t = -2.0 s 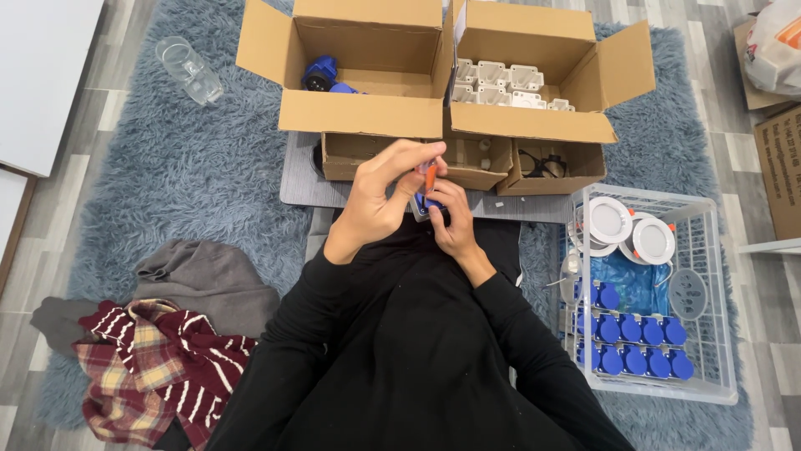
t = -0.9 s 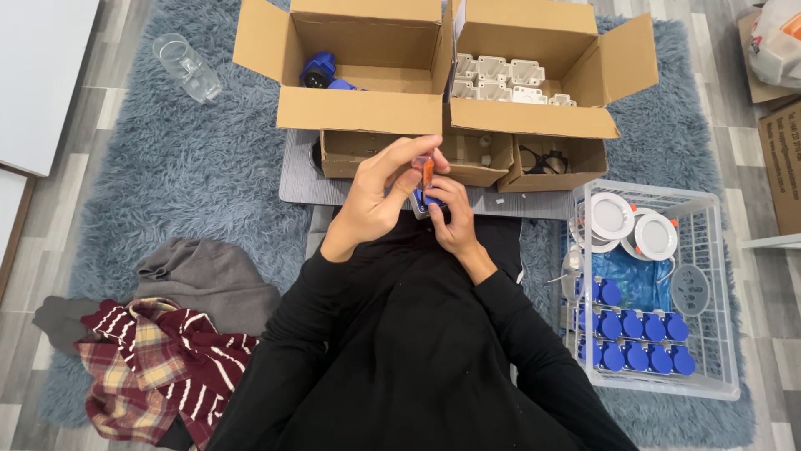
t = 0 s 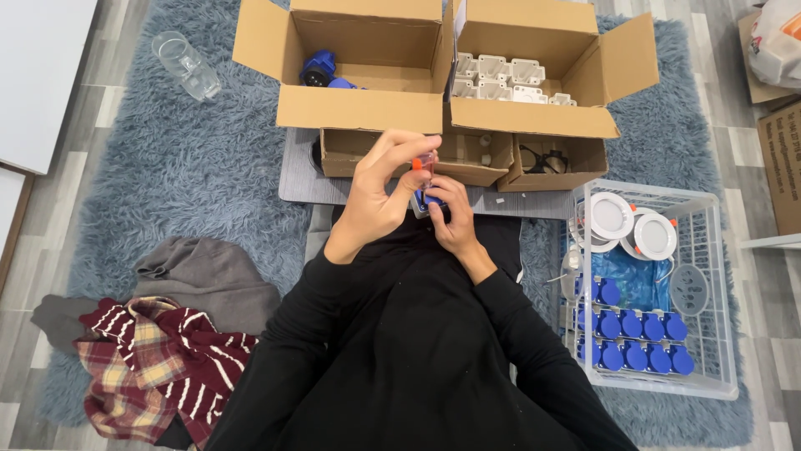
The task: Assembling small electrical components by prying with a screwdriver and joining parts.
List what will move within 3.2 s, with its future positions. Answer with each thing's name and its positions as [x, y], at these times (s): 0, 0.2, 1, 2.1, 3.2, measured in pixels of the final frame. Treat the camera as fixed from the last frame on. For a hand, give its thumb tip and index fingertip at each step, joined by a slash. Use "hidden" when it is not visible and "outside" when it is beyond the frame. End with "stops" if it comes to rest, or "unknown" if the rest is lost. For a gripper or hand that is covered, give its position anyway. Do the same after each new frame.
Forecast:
orange-handled screwdriver: [422, 165] [430, 174] [430, 175] [438, 181] [461, 398]
left hand: [429, 172]/[442, 139] [427, 174]/[446, 144] [443, 188]/[447, 149] [434, 182]/[457, 152] [458, 422]/[471, 431]

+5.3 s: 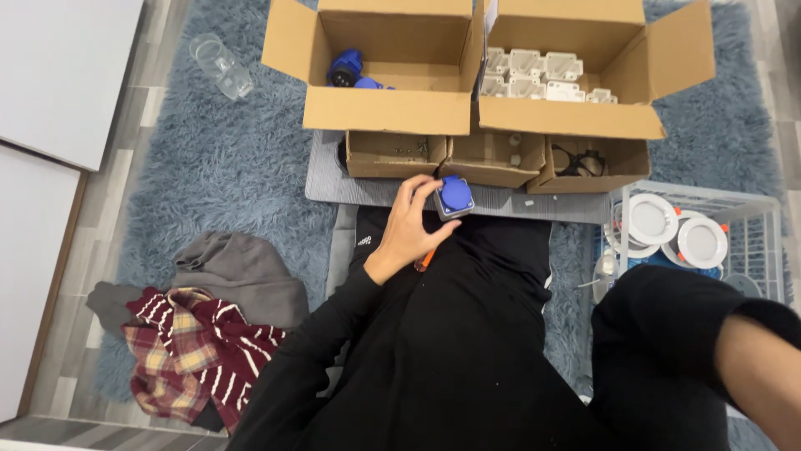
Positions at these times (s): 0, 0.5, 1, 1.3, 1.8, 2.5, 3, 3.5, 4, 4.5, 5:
blue-capped socket with white housing: [453, 197] [449, 201] [452, 201] [450, 201] [451, 211] [460, 239] [449, 243] [455, 248] stops
left hand: [457, 221]/[440, 181] [457, 220]/[440, 182] [459, 218]/[441, 180] [456, 221]/[437, 185] [455, 230]/[439, 200] [447, 261]/[440, 208] [441, 249]/[448, 216] [446, 250]/[450, 219] [448, 253]/[453, 224] [456, 267]/[454, 218] [446, 249]/[453, 220]

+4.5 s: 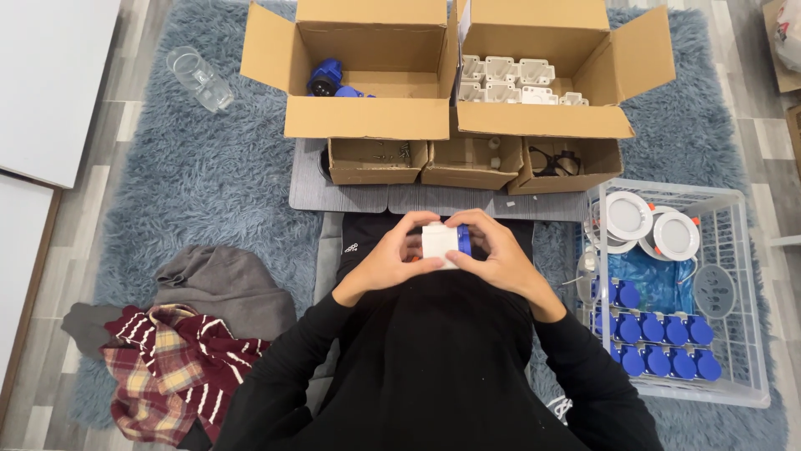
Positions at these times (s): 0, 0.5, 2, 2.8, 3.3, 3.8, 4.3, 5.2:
left hand: [442, 267]/[438, 219] [431, 250]/[436, 222] [426, 244]/[431, 219] [429, 249]/[428, 209] [418, 236]/[430, 215] [436, 268]/[430, 213] [417, 234]/[432, 219] [436, 281]/[432, 222]

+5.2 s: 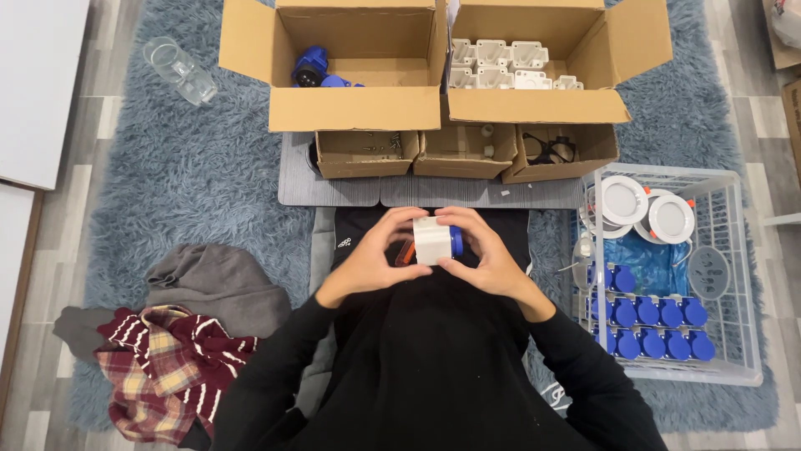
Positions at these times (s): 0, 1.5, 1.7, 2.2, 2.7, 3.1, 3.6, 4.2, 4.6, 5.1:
blue-capped socket with white housing: [437, 241] [661, 264] [639, 269] [636, 270] [647, 261] [643, 262] [643, 285] stops
blue socket with black terminal back: [309, 71] [309, 71] [309, 71] [309, 71] [316, 61] [321, 54] [327, 46] [399, 162] [422, 188] [430, 199]
left hand: [429, 274]/[424, 215] [395, 265]/[400, 258] [401, 260]/[405, 258] [401, 143]/[402, 141] [356, 83]/[331, 55] [333, 76]/[329, 68] [329, 58]/[338, 46] [378, 145]/[399, 138] [416, 211]/[429, 162] [443, 225]/[434, 177]
right hand: [439, 263]/[439, 218] [637, 281]/[649, 264] [634, 291]/[635, 266] [623, 267]/[631, 266] [610, 259]/[615, 260] [609, 259]/[614, 260] [612, 252]/[628, 251] [588, 161]/[583, 148] [538, 149]/[543, 162] [534, 145]/[553, 158]

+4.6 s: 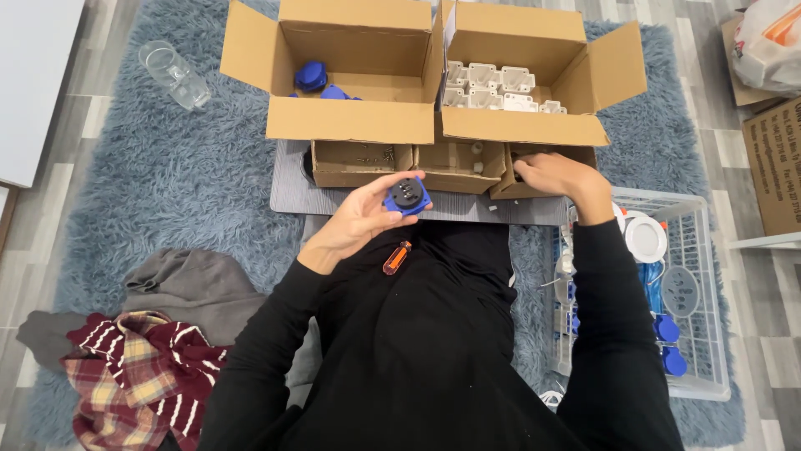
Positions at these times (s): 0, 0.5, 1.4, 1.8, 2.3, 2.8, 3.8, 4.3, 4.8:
blue socket with black terminal back: [408, 197] [415, 208] [419, 206] [418, 203] [418, 203] [418, 203] [423, 211] stops
thin black rubber gasket: hidden hidden [535, 160] [477, 198] [431, 220] [430, 228] [424, 209] stops
left hand: [402, 219]/[415, 173] [427, 234]/[419, 188] [431, 226]/[424, 187] [438, 226]/[429, 185] [419, 220]/[424, 215] [417, 229]/[420, 227] [411, 211]/[414, 212] stops
right hand: [518, 164]/[522, 178] [515, 161]/[532, 174] [548, 158]/[541, 147] [485, 199]/[484, 181] [441, 226]/[439, 211] [443, 230]/[441, 228] [437, 212]/[435, 210] stops

